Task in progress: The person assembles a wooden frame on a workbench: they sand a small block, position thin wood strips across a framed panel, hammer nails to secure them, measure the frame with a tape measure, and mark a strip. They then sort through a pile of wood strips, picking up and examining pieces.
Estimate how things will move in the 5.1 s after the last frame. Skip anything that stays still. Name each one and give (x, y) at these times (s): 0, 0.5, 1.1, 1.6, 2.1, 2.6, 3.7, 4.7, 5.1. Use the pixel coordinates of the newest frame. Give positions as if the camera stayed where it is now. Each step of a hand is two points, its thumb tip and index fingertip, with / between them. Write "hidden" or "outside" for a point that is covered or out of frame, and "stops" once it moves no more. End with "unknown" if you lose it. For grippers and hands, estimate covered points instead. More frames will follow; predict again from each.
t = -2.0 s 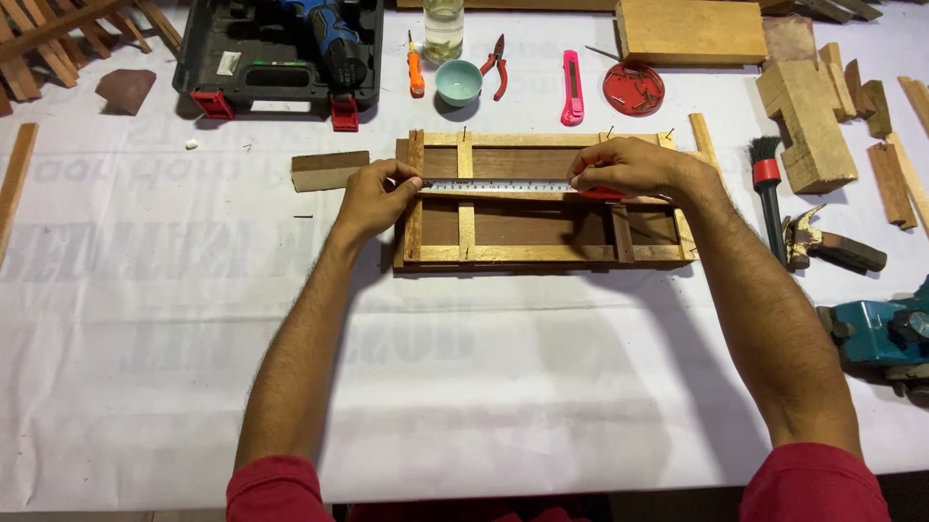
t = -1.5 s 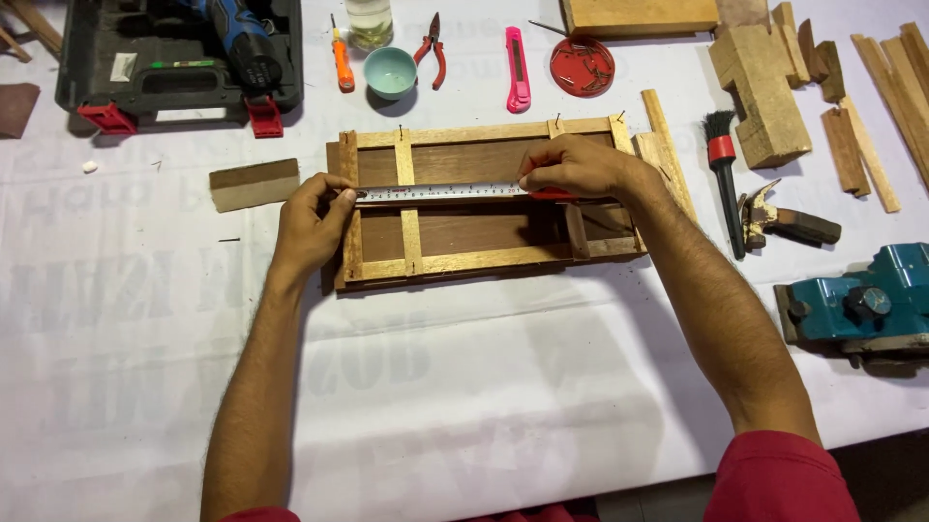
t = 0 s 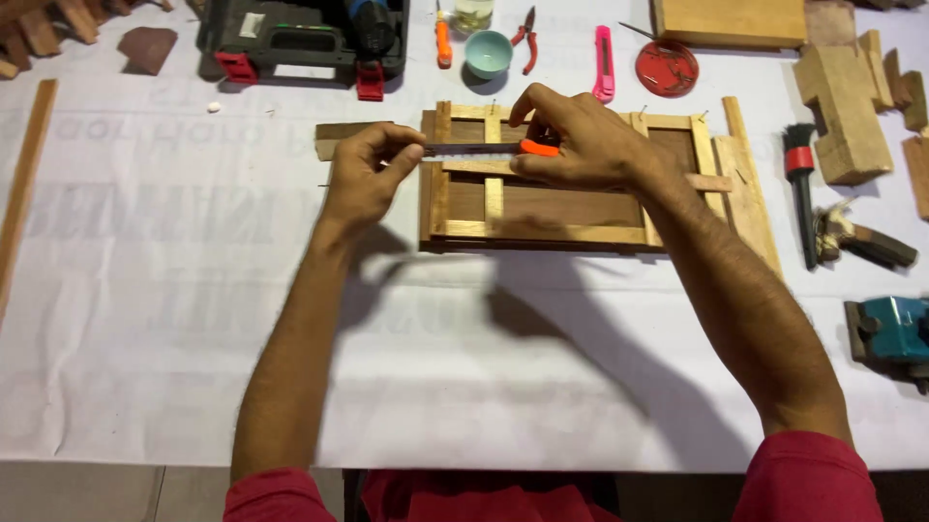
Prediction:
orange tape measure: (543, 145) (319, 209) (312, 226) stops
small white chalk piece: (213, 106) (213, 106) (213, 106) (225, 107) (274, 126) (435, 174) (536, 169) (543, 205) (548, 212)
thin light wood strip: (584, 175) (584, 175) (584, 175) (584, 175) (584, 175) (584, 175) (561, 174) (556, 176) (553, 181)
left hand: (425, 151)/(426, 143) (267, 184)/(272, 180) (223, 116)/(211, 100) (230, 110)/(220, 107) (269, 134)/(256, 122) (436, 192)/(418, 175) (499, 175)/(493, 165) (495, 174)/(488, 165) (489, 184)/(483, 165)
right hand: (516, 163)/(521, 124) (310, 241)/(299, 185) (241, 123)/(244, 104) (257, 113)/(262, 98) (291, 119)/(293, 135) (449, 163)/(444, 177) (537, 166)/(539, 166) (547, 202)/(547, 197) (572, 193)/(573, 171)

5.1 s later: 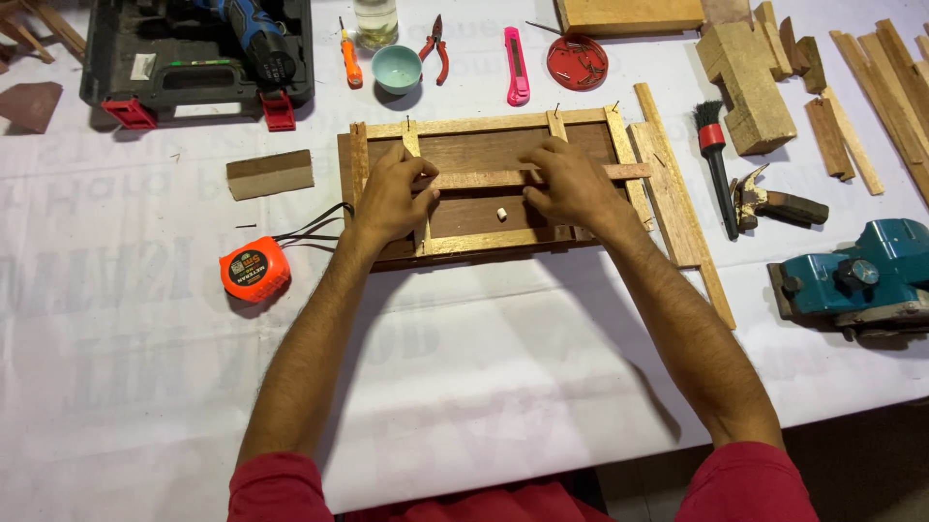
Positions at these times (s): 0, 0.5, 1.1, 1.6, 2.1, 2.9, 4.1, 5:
orange tape measure: (254, 271) (254, 271) (250, 264) (244, 264) (453, 172) (558, 161) (603, 149) (197, 244)
thin light wood strip: (505, 178) (449, 183) (403, 192) (412, 197) stops
left hand: (439, 191)/(431, 172) (354, 201)/(345, 183) (286, 274)/(237, 227) (291, 282)/(234, 233) (348, 187)/(347, 173) (387, 190)/(381, 187) (395, 182)/(390, 178) (241, 278)/(161, 212)
right hand: (526, 188)/(523, 165) (455, 193)/(455, 179) (357, 211)/(348, 190) (255, 293)/(237, 222) (438, 187)/(424, 159) (534, 168)/(542, 164) (570, 161)/(580, 151) (207, 293)/(200, 206)

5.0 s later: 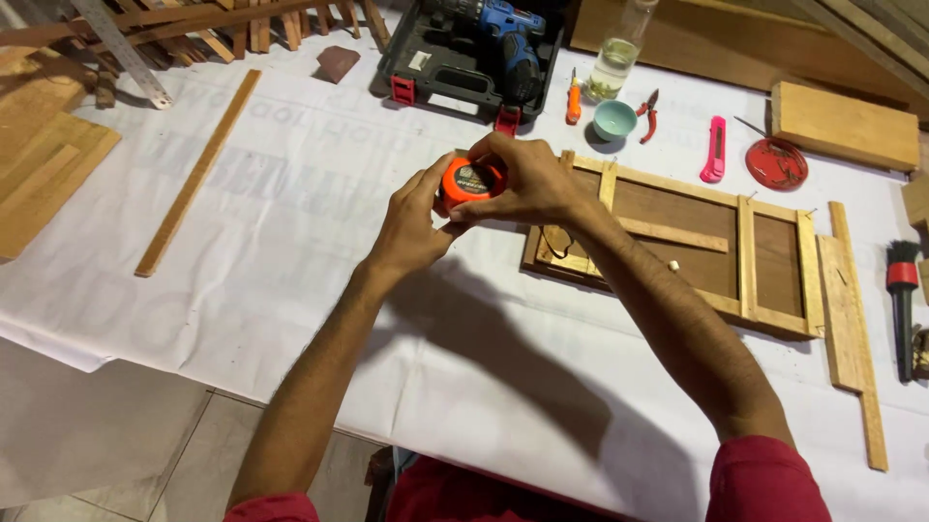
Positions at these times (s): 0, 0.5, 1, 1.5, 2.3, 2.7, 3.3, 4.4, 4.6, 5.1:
orange tape measure: (472, 181) (391, 160) (391, 168) (385, 174) (373, 184) stops
small white chalk piece: (674, 265) (674, 265) (674, 265) (674, 265) (649, 266) (637, 266) (579, 299) stops
thin light wood strip: (630, 228) (630, 228) (630, 228) (630, 228) (630, 228) (630, 228) (580, 218) (570, 203) (648, 224) (656, 223)
left hand: (475, 220)/(454, 153) (389, 191)/(370, 132) (393, 199)/(373, 136) (432, 172)/(426, 133) (591, 238)/(586, 222) (599, 242)/(594, 225) (562, 220)/(558, 203) (618, 215)/(567, 201) (613, 230)/(589, 207) (614, 225)/(618, 209)
right hand: (460, 219)/(475, 159) (387, 187)/(397, 138) (388, 197)/(392, 147) (450, 189)/(460, 148) (645, 255)/(658, 250) (647, 269)/(660, 264) (624, 250)/(628, 242) (642, 223)/(651, 216) (685, 245)/(696, 229) (703, 243)/(707, 231)

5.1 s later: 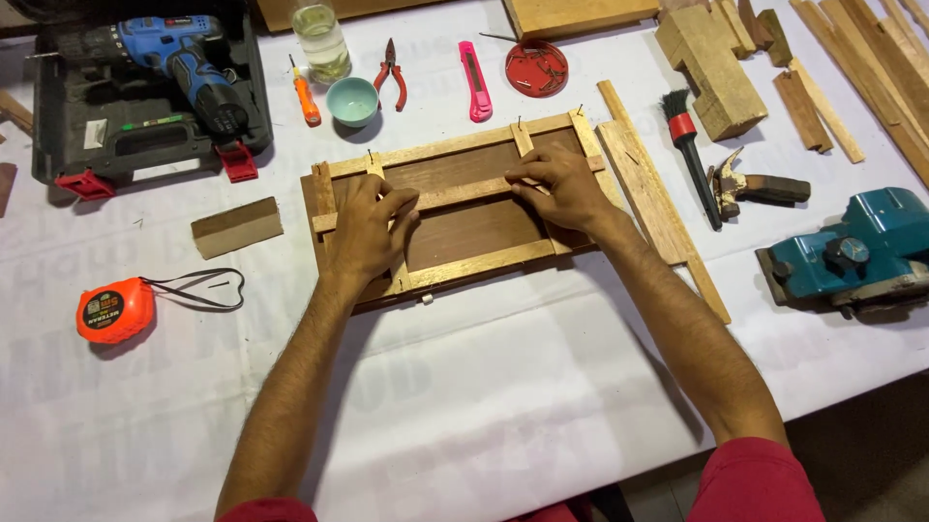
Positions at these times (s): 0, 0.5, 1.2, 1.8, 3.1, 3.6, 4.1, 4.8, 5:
small white chalk piece: (427, 299) (427, 299) (427, 299) (427, 299) (427, 299) (427, 299) (427, 299) (414, 286) (410, 282)
thin light wood strip: (459, 193) (459, 192) (464, 190) (458, 174) (231, 213) (158, 227) (150, 236) stops
left hand: (419, 215)/(414, 196) (421, 207)/(415, 187) (425, 210)/(423, 186) (399, 212)/(397, 196) (72, 248)/(59, 226) (124, 235)/(106, 214) (409, 304)/(408, 289) (437, 310)/(429, 295) (408, 299)/(392, 286)
right hand: (514, 190)/(512, 175) (511, 182)/(508, 168) (524, 177)/(518, 162) (516, 189)/(510, 176) (198, 212)/(185, 204) (287, 196)/(279, 183) (455, 258)/(459, 245) (464, 275)/(465, 266) (413, 295)/(412, 287)

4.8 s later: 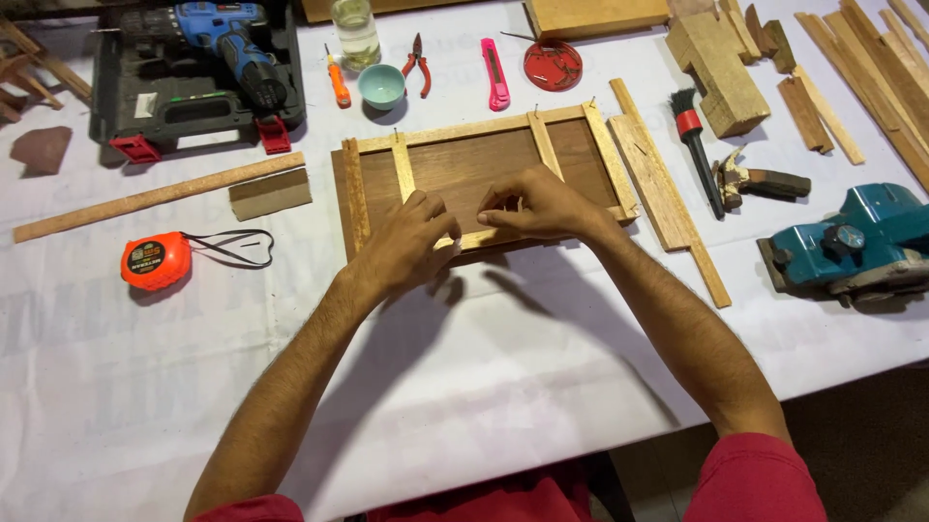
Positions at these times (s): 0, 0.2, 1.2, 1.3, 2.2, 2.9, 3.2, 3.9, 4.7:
small white chalk piece: (437, 233) (434, 226) hidden hidden (305, 254) stops
left hand: (457, 254)/(450, 240) (432, 236)/(418, 222) (293, 231)/(284, 216) (310, 219)/(299, 205) (539, 171)/(536, 134) (535, 170)/(531, 132) (534, 169)/(531, 131) (536, 169)/(532, 130) (683, 172)/(695, 143)
right hand: (484, 221)/(484, 214) (437, 231)/(436, 228) (321, 227)/(324, 207) (341, 218)/(343, 199) (544, 165)/(551, 150) (539, 169)/(546, 154) (539, 168)/(546, 156) (541, 167)/(547, 157) (748, 187)/(758, 167)

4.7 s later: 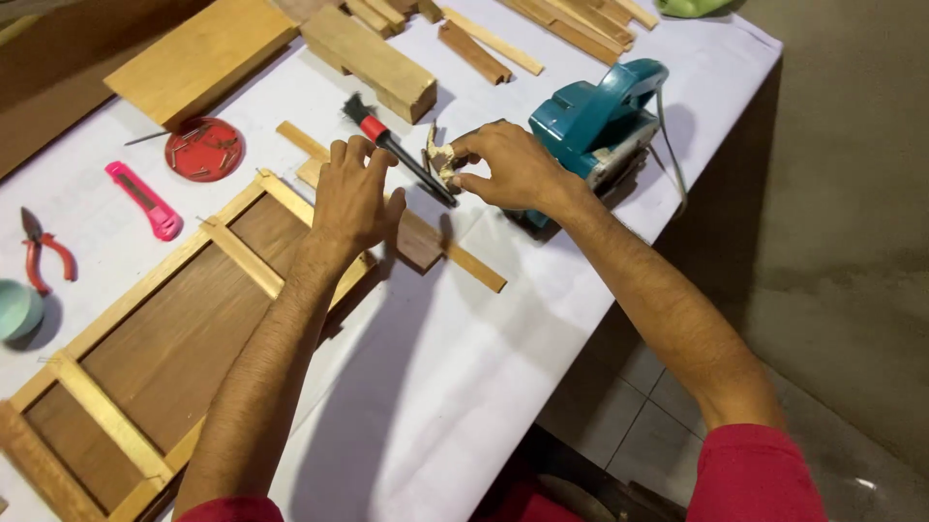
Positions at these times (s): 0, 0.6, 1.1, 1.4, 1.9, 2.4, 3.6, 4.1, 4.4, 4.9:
claw hammer: (462, 162) (486, 145) (486, 120) (419, 184) (340, 200) (245, 185) (177, 209) (263, 153) (382, 142) (482, 172)
left hand: (397, 196)/(388, 162) (478, 187)/(457, 129) (447, 177)/(444, 114) (384, 245)/(376, 177) (297, 303)/(238, 255) (287, 294)/(237, 251) (283, 291)/(230, 246) (291, 290)/(240, 243) (303, 241)/(279, 215) (446, 216)/(444, 177)
right hand: (456, 182)/(455, 154) (508, 152)/(494, 122) (502, 138)/(509, 99) (429, 215)/(434, 176) (355, 233)/(363, 202) (241, 199)/(231, 165) (199, 218)/(172, 192) (272, 166)/(261, 137) (380, 149)/(379, 125) (480, 180)/(482, 168)

